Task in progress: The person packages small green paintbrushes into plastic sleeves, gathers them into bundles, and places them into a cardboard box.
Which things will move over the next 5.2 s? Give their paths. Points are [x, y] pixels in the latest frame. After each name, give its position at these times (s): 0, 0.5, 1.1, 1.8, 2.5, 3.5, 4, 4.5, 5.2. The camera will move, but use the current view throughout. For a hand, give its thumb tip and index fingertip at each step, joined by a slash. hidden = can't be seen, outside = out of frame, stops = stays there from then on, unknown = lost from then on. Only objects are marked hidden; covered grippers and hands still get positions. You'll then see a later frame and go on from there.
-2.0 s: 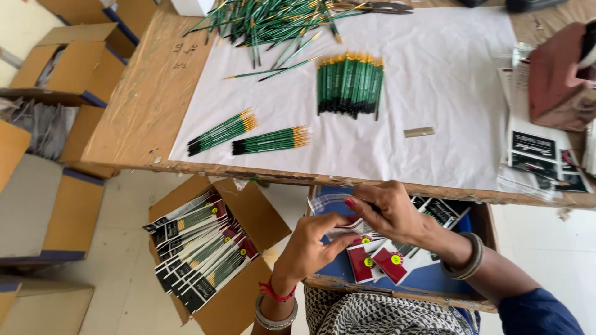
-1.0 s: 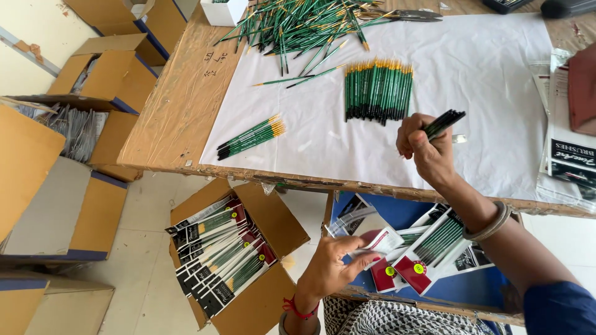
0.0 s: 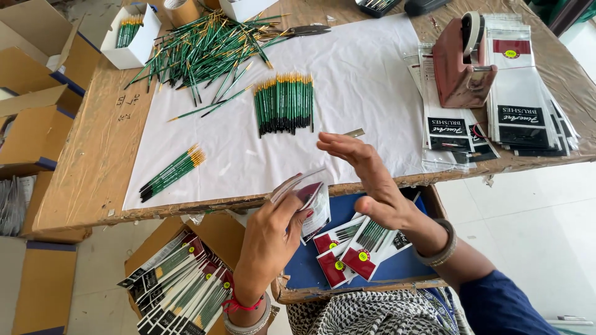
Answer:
printed plastic brush sleeve: [312, 205] [334, 218] [343, 232] [343, 234] [348, 233] [345, 233] [387, 239] [430, 239] [430, 239]
left hand: [306, 210]/[302, 199] [320, 218]/[285, 167] [322, 202]/[324, 193] [342, 214]/[346, 207] [336, 219]/[339, 204] [322, 223]/[319, 215] [286, 217]/[293, 211] [495, 153]/[503, 138] [497, 125]/[500, 117]
right hand: [346, 215]/[320, 155] [339, 243]/[337, 236] [356, 252]/[358, 261] [343, 203]/[338, 193] [373, 222]/[367, 205] [363, 211]/[367, 212] [379, 268]/[367, 241] [506, 179]/[520, 159] [509, 173]/[521, 156]

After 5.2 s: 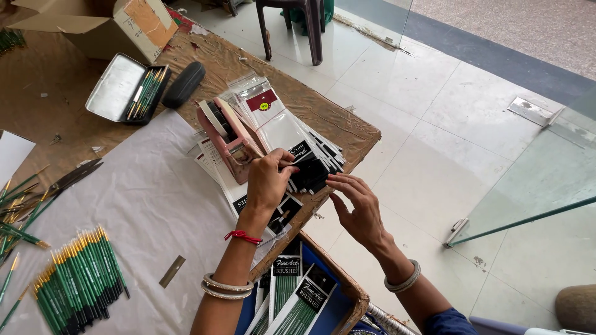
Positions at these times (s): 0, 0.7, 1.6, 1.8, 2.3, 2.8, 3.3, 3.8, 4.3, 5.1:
small bundle of green paintbrushes: outside outside outside outside outside outside outside [140, 313] outside hidden
printed plastic brush sleeve: [281, 133] [298, 149] outside outside outside outside outside outside outside outside
left hand: [295, 165]/[293, 159] [326, 185]/[325, 182] outside outside outside outside outside outside outside outside
right hand: [328, 198]/[324, 182] [287, 171]/[279, 160] outside outside outside outside outside [154, 277]/[175, 304] [64, 321]/outside outside

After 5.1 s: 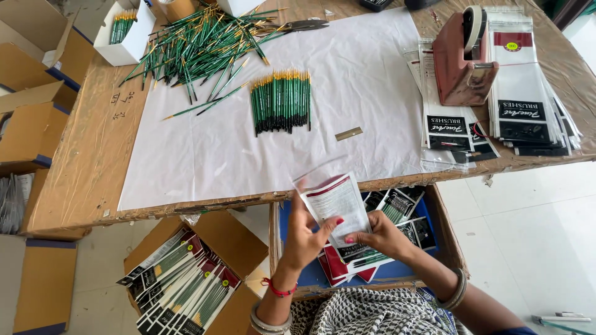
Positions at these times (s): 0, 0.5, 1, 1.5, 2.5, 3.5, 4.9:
printed plastic brush sleeve: [341, 216] [344, 227] [351, 234] [348, 228] [344, 236] [364, 231] hidden
stack of packaged brush sleeves: [386, 233] [386, 233] [386, 233] [386, 233] [386, 233] [365, 238] [196, 254]
left hand: [338, 218]/[307, 178] [330, 197]/[339, 194] [347, 213]/[349, 210] [334, 215]/[337, 198] [323, 219]/[319, 213] [381, 234]/[352, 213] [206, 247]/[188, 253]
right hand: [347, 241]/[346, 239] [374, 188]/[374, 176] [347, 204]/[344, 197] [381, 203]/[374, 180] [358, 212]/[358, 205] [374, 268]/[387, 264] [354, 262]/[349, 251]

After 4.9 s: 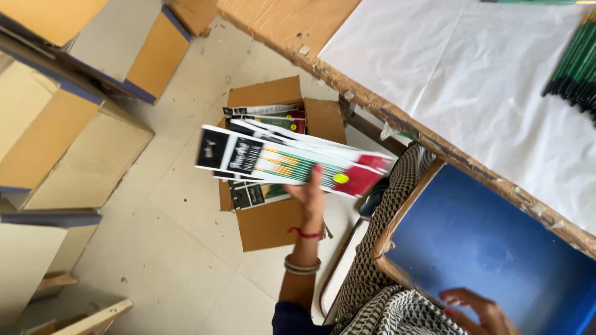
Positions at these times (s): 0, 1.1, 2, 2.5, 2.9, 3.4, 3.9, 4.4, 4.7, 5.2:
stack of packaged brush sleeves: [293, 163] [279, 145] stops
blue tray with taped edges: [494, 256] [481, 259] [461, 263] [467, 267] stops
few loose green paintbrushes: [512, 19] [512, 19] [512, 19] [512, 19] [494, 20] outside stops
large bunch of green paintbrushes: [582, 70] [582, 70] [582, 70] [582, 70] [582, 70] [582, 70] outside outside outside outside
left hand: [315, 169]/[295, 160] [382, 214]/[383, 199] [349, 258]/[350, 239] [467, 129]/[478, 135] [489, 32]/[487, 31] outside/[516, 2] outside/[555, 17] outside outside outside
right hand: [445, 306]/[443, 289] [443, 313]/[441, 300] outside/[447, 334] outside outside outside outside outside [586, 120]/[580, 117] [576, 129]/[572, 127]

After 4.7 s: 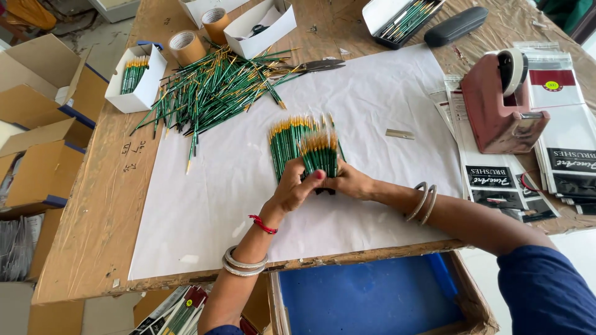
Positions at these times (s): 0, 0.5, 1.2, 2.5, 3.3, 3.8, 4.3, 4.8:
large bunch of green paintbrushes: [319, 160] [317, 161] [319, 158] [324, 156] [328, 151] stops
left hand: [304, 174]/[322, 173] [331, 177]/[329, 174] [329, 177]/[328, 172] [332, 176]/[330, 173] [288, 142]/[293, 143] [292, 140]/[299, 143] [303, 141]/[308, 144] [319, 146]/[319, 145]
right hand: [316, 184]/[313, 184] [317, 193]/[315, 192] [317, 190]/[315, 188] [321, 191]/[316, 186] [322, 189]/[310, 179] [325, 186]/[310, 171] stops

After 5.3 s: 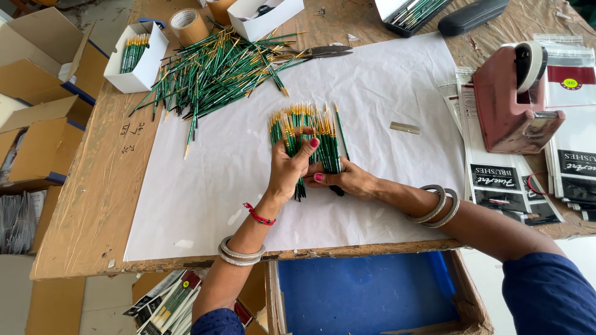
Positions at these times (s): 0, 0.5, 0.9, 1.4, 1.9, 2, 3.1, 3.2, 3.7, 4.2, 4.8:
large bunch of green paintbrushes: [326, 149] [349, 144] [344, 107] [324, 122] [309, 179] [323, 163] [311, 167] [311, 168] [315, 165] [317, 164] [342, 119]
small bundle of green paintbrushes: [292, 154] [280, 168] [187, 205] [180, 207] [168, 221] stops
left hand: [305, 138]/[306, 141] [298, 159]/[294, 173] [211, 204]/[193, 200] [196, 204]/[182, 194] [257, 193]/[269, 173] [322, 192]/[332, 176] [331, 182]/[338, 174] [331, 182]/[337, 174] [301, 160]/[300, 158] [304, 157]/[299, 156] [217, 223]/[210, 222]
right hand: [316, 178]/[304, 174] [331, 158]/[328, 164] [337, 124]/[349, 133] [321, 127]/[336, 129] [309, 204]/[307, 211] [318, 191]/[317, 196] [316, 198]/[309, 190] [315, 198]/[308, 190] [314, 195]/[304, 190] [315, 195]/[305, 189] [340, 149]/[348, 154]

